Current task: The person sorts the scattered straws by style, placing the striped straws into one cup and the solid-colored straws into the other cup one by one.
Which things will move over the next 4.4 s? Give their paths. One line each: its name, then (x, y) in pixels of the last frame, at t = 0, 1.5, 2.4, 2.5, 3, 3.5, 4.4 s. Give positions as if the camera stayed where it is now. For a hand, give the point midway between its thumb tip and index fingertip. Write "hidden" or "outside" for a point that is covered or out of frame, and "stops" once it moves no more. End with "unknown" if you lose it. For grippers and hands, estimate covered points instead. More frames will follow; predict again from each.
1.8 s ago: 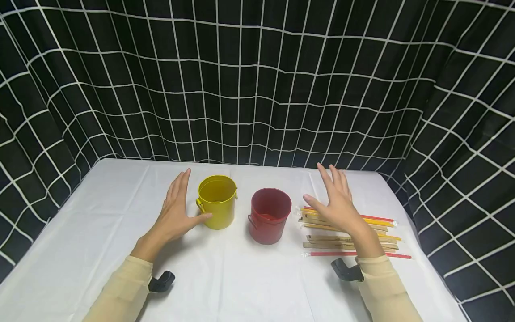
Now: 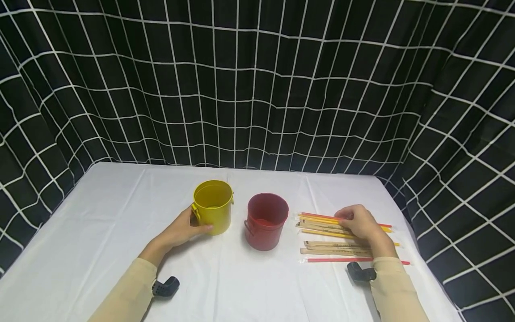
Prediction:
red wrapped straw: (344, 219) (341, 151) (282, 150) (277, 151) (251, 168) (241, 173) (235, 169)
right hand: (340, 214) (333, 158) (290, 149) (285, 151) (262, 165) (253, 172) (273, 166)

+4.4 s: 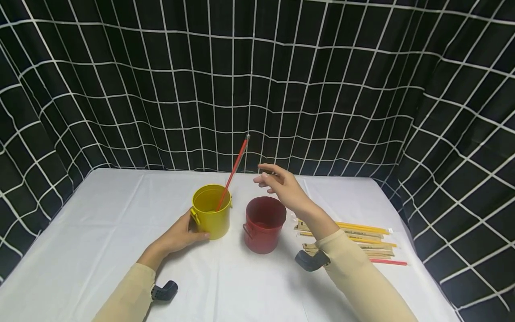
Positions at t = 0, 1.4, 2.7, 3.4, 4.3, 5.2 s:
yellow wrapped straw: (344, 224) (344, 224) (339, 224) (343, 219) (351, 181) (359, 180)
right hand: (271, 169) (327, 192) (338, 216) (341, 214) (346, 183) (351, 179)

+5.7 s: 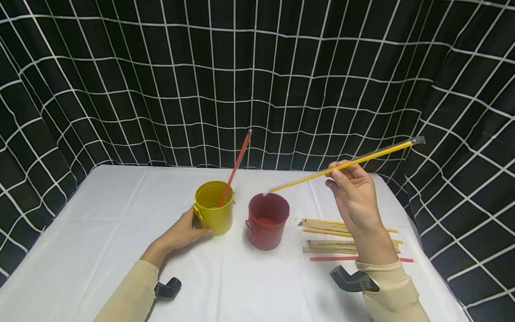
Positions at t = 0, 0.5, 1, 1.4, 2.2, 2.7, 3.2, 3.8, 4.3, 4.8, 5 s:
yellow wrapped straw: (339, 167) (306, 162) (281, 171) (272, 176) (261, 181) (243, 186) stops
right hand: (336, 168) (308, 162) (285, 172) (277, 176) (267, 181) (271, 170) (287, 166) (309, 169) (325, 183) (331, 195) (334, 208)

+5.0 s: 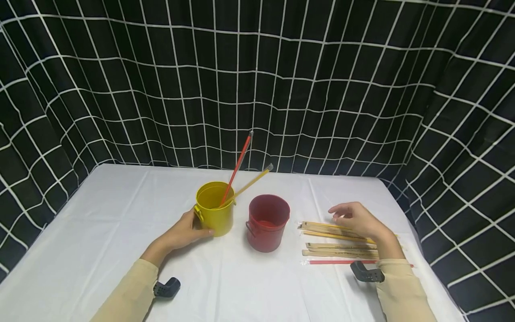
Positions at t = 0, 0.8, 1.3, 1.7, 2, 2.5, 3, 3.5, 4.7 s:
yellow wrapped straw: (340, 226) (341, 231) (344, 229) (345, 214) (342, 208) (343, 203) (340, 191) (348, 182) (354, 178)
right hand: (335, 211) (341, 223) (341, 221) (345, 210) (342, 205) (341, 197) (344, 189) (349, 180) (358, 175)

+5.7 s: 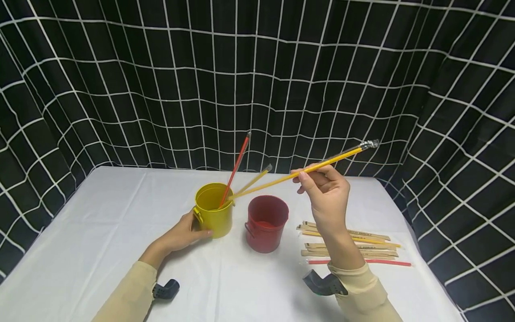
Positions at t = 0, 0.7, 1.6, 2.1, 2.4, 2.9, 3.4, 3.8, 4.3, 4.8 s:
yellow wrapped straw: (302, 173) (265, 178) (250, 190) (242, 193) stops
right hand: (307, 170) (276, 178) (264, 184) (274, 177) (277, 176) (307, 176) (331, 191) (327, 205) (329, 217) (331, 226)

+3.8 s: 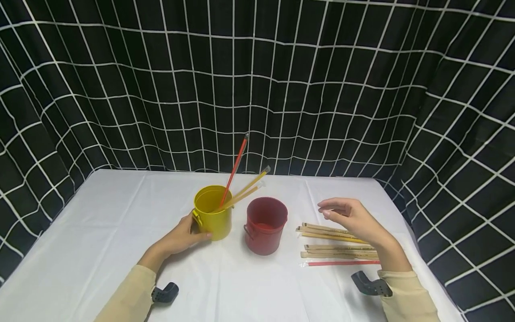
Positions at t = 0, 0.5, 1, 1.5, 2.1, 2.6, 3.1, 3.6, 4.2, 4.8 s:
yellow wrapped straw: (350, 240) (350, 240) (350, 240) (337, 238) (335, 238) (334, 214) (334, 216) (321, 206) (294, 203) (278, 191)
right hand: (326, 206) (328, 218) (330, 228) (330, 232) (334, 232) (334, 206) (337, 198) (340, 193) (329, 200) (310, 185)

